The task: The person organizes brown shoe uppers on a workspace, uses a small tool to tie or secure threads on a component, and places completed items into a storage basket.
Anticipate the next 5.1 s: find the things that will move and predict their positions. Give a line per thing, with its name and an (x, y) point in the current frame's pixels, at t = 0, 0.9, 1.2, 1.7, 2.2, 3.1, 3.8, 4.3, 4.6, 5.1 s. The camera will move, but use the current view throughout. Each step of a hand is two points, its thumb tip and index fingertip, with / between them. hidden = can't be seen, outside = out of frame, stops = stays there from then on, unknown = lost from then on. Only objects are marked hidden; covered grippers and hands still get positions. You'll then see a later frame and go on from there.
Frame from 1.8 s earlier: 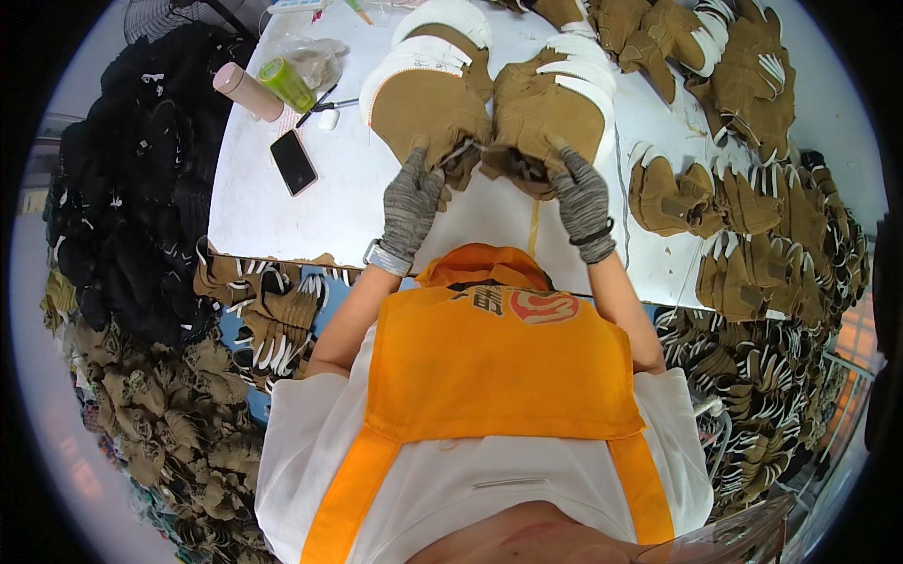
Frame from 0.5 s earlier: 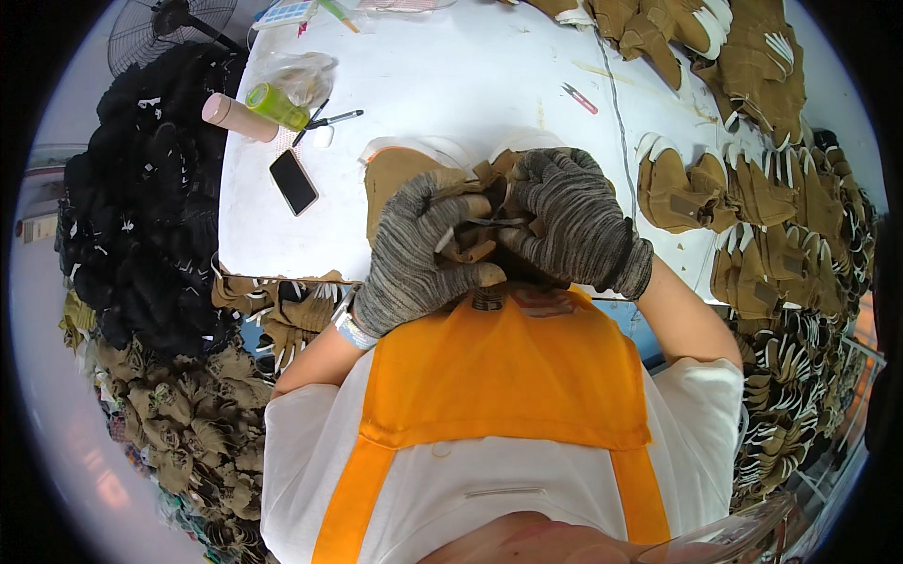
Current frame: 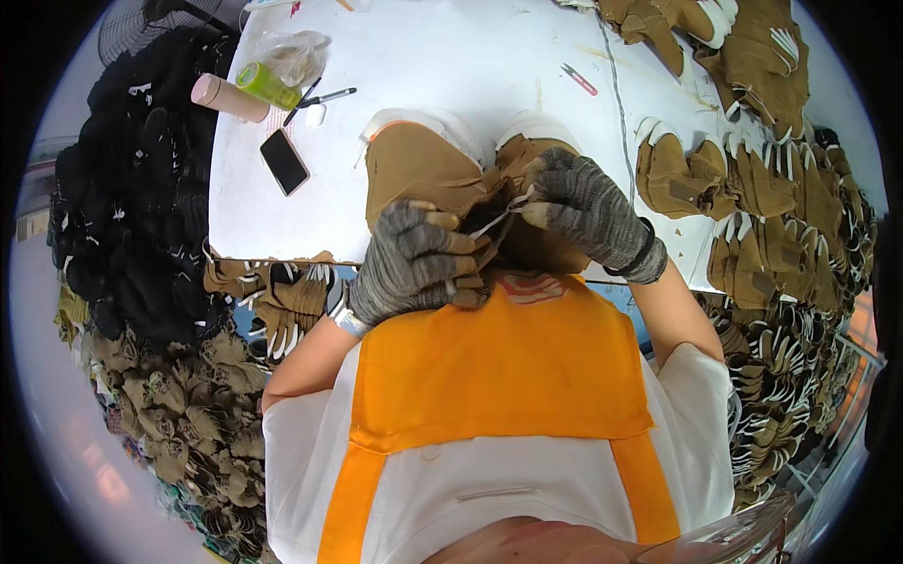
tied bundle of brown shoe uppers: (477, 195) (514, 174) (486, 177) (501, 180) (489, 215) (482, 217) (486, 209) (502, 200) (512, 208) (505, 217)
pink thread snips: (580, 79) (580, 79) (568, 81) (622, 87) (546, 252) (509, 150) (560, 160) (579, 239) (584, 260) (602, 227)
left hand: (463, 282)/(468, 264) (510, 197)/(505, 168) (475, 234)/(471, 189) (501, 210)/(494, 192) (469, 110)/(466, 156) (468, 110)/(484, 90) (482, 181)/(486, 160) (488, 191)/(496, 172) (508, 223)/(510, 205) (510, 230)/(518, 214)
right hand: (534, 218)/(534, 206) (599, 73)/(605, 62) (570, 87)/(581, 78) (630, 73)/(612, 72) (559, 269)/(561, 219) (480, 162)/(475, 135) (519, 146)/(521, 116) (579, 226)/(576, 216) (583, 245)/(575, 236) (580, 255)/(594, 218)

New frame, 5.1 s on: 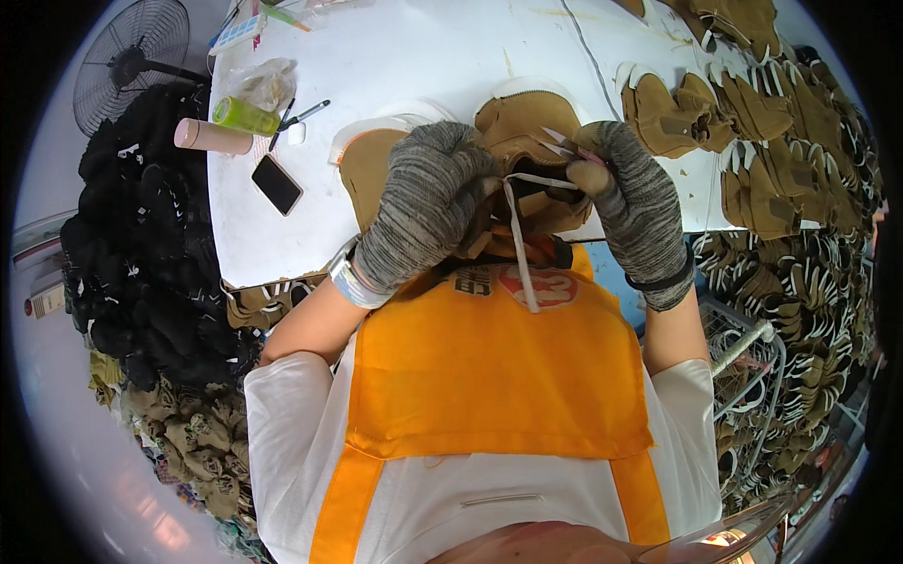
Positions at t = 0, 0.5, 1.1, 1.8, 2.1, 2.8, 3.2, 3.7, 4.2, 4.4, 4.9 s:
pink thread snips: (570, 148) (580, 207) (535, 145) (524, 161) (525, 165) (522, 162) (523, 165) (528, 178) (526, 175) (523, 174) (531, 180)
left hand: (487, 185)/(490, 166) (477, 189)/(496, 168) (501, 185)/(479, 163) (475, 170)/(480, 148) (480, 170)/(487, 153) (476, 176)/(484, 148) (481, 180)/(480, 155) (479, 190)/(480, 169) (488, 188)/(486, 169) stops
right hand: (563, 192)/(572, 152) (576, 232)/(578, 186) (546, 170)/(545, 138) (538, 184)/(531, 144) (544, 182)/(534, 145) (538, 188)/(533, 138) (540, 191)/(536, 146) (543, 199)/(540, 163) (545, 191)/(537, 154) (544, 186)/(536, 153) (550, 203)/(544, 175)

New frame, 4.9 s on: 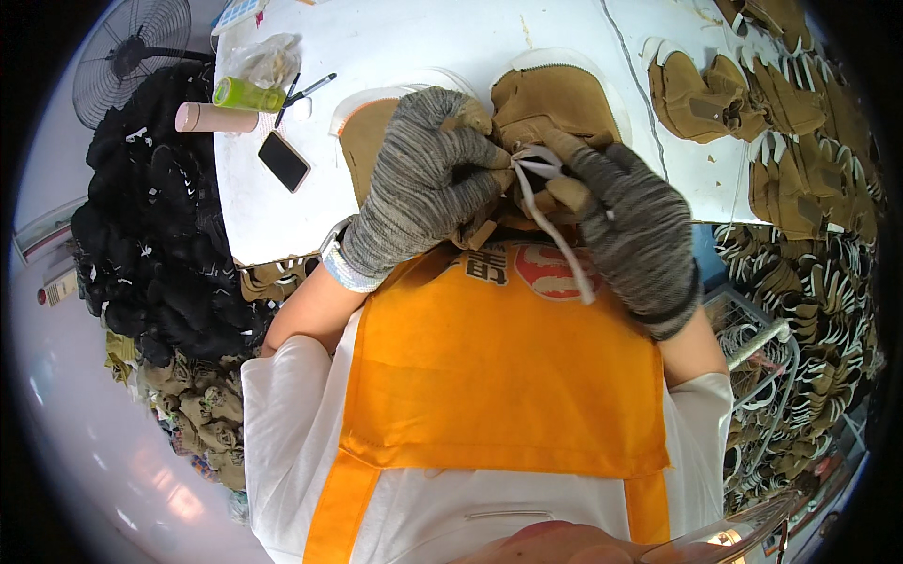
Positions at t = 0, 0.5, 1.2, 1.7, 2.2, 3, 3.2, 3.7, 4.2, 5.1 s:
pink thread snips: (546, 164) (552, 158) (543, 161) (541, 154) (539, 159) (533, 147) (533, 149) (533, 154) (536, 145) (530, 154)
left hand: (497, 177)/(498, 151) (500, 168)/(499, 145) (492, 167)/(499, 147) (491, 172)/(500, 150) (492, 170)/(498, 150) (474, 158)/(487, 140) (481, 160)/(492, 137) (484, 160)/(500, 140) (468, 136)/(494, 123) (480, 146)/(497, 126)
right hand: (567, 191)/(562, 158) (578, 183)/(578, 150) (564, 187)/(569, 145) (557, 178)/(562, 138) (553, 183)/(555, 151) (536, 170)/(548, 144) (538, 178)/(548, 146) (550, 175)/(544, 148) (547, 164)/(554, 140) (541, 166)/(551, 142)

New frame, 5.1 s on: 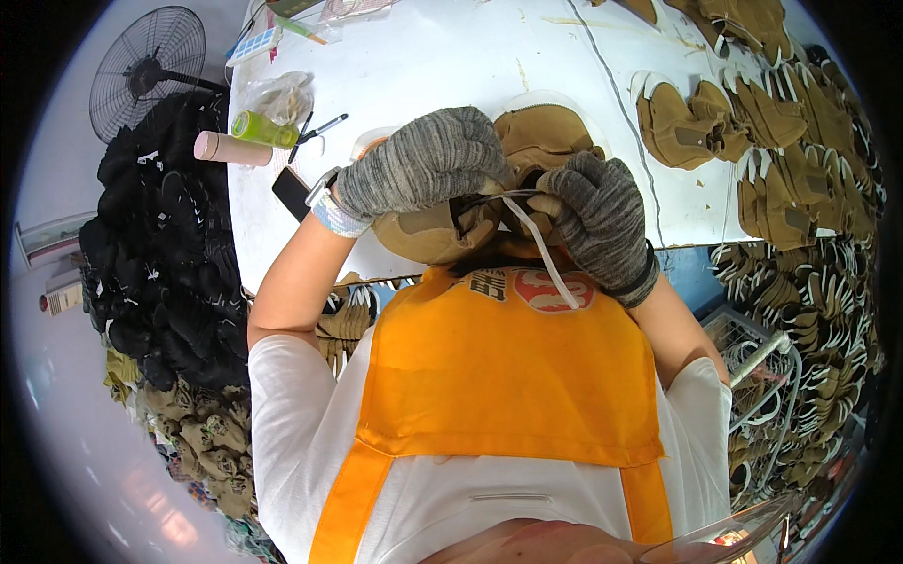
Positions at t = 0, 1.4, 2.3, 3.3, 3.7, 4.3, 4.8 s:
tied bundle of brown shoe uppers: (490, 183) (485, 192) (478, 199) (483, 194) stops
pink thread snips: (529, 193) (536, 202) (549, 204) (551, 215) (547, 209) (532, 206) (552, 202)
left hand: (485, 187)/(500, 169) (490, 200)/(500, 187) (489, 198)/(500, 183) (498, 213)/(504, 198) stops
right hand: (538, 203)/(547, 181) (546, 207)/(548, 193) (561, 210)/(561, 200) (540, 227)/(549, 205) (539, 217)/(547, 202) (537, 226)/(539, 209) (558, 229)/(564, 195)

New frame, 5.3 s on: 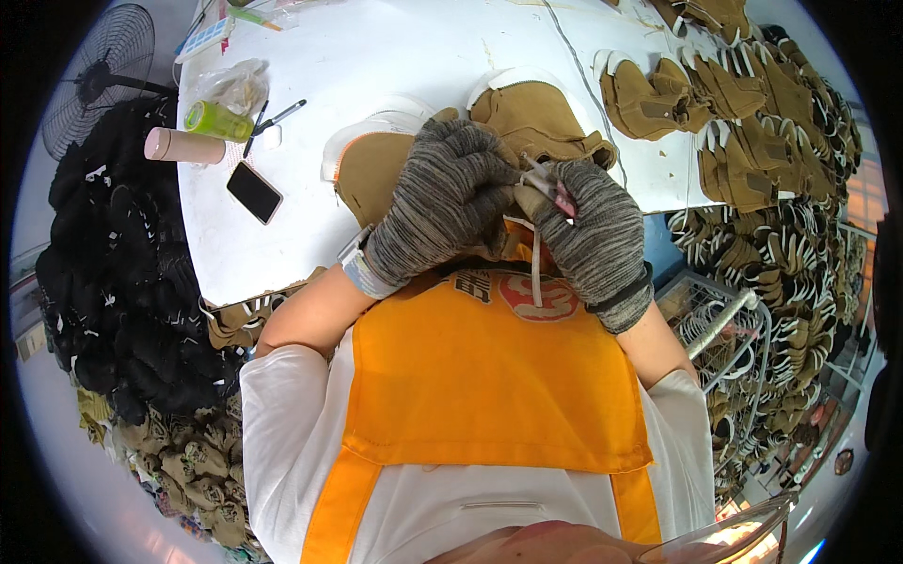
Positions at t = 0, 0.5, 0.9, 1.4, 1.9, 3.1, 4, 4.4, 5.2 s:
tied bundle of brown shoe uppers: (483, 166) (477, 168) (476, 163) (480, 158) (479, 159) (479, 163) (471, 160) (482, 165) (505, 175)
pink thread snips: (552, 189) (566, 191) (569, 178) (575, 178) (577, 173) (584, 188) (603, 164) (563, 162) (536, 145)
left hand: (502, 196)/(505, 174) (504, 193)/(509, 172) (506, 185)/(514, 163) (507, 182)/(517, 167) (504, 190)/(517, 168) (514, 184)/(520, 163) (510, 182)/(524, 163) (513, 182)/(517, 145) (493, 165)/(491, 136)
right hand: (535, 204)/(545, 183) (536, 205)/(552, 180) (533, 192)/(553, 166) (540, 196)/(563, 171) (543, 187)/(557, 173) (561, 197)/(570, 173) (560, 183)/(559, 162) (554, 168)/(546, 137) (542, 142)/(524, 122)

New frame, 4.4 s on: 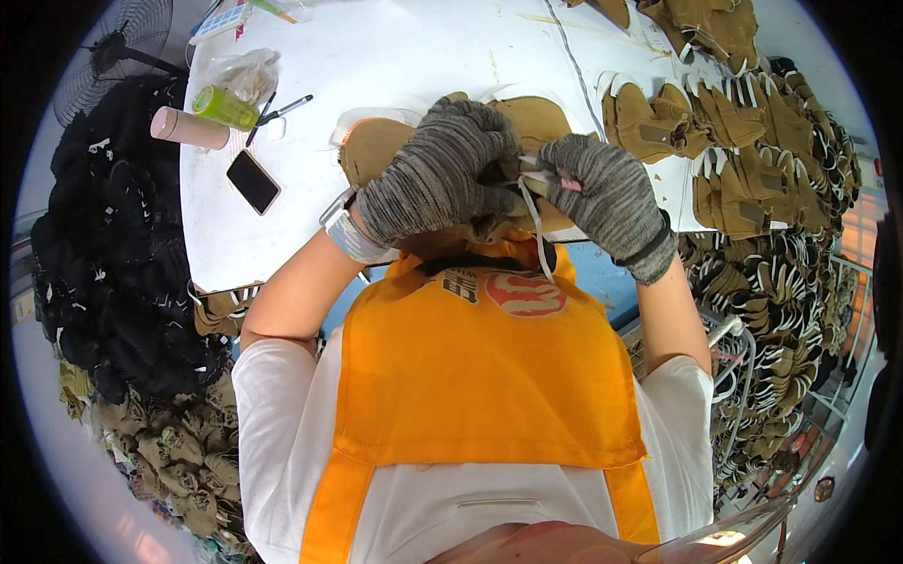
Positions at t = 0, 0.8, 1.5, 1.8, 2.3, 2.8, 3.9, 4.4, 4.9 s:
tied bundle of brown shoe uppers: (477, 175) (498, 186) (489, 188) (485, 190) (480, 188) (485, 193) (490, 185) stops
pink thread snips: (556, 178) (531, 159) (513, 151) (511, 156) (497, 148) (514, 135) (504, 125) stops
left hand: (506, 193)/(512, 158) (487, 176)/(488, 147) (491, 189)/(475, 170) (484, 186)/(464, 167) (483, 187)/(472, 168) (490, 189)/(472, 173) (481, 180)/(466, 164) (489, 180)/(477, 163) (492, 174)/(483, 155)
right hand: (546, 183)/(541, 153) (537, 157)/(521, 136) (521, 169)/(515, 152) (513, 161)/(507, 153) (505, 168)/(496, 142) (512, 161)/(511, 140) (509, 156)/(502, 136) stops

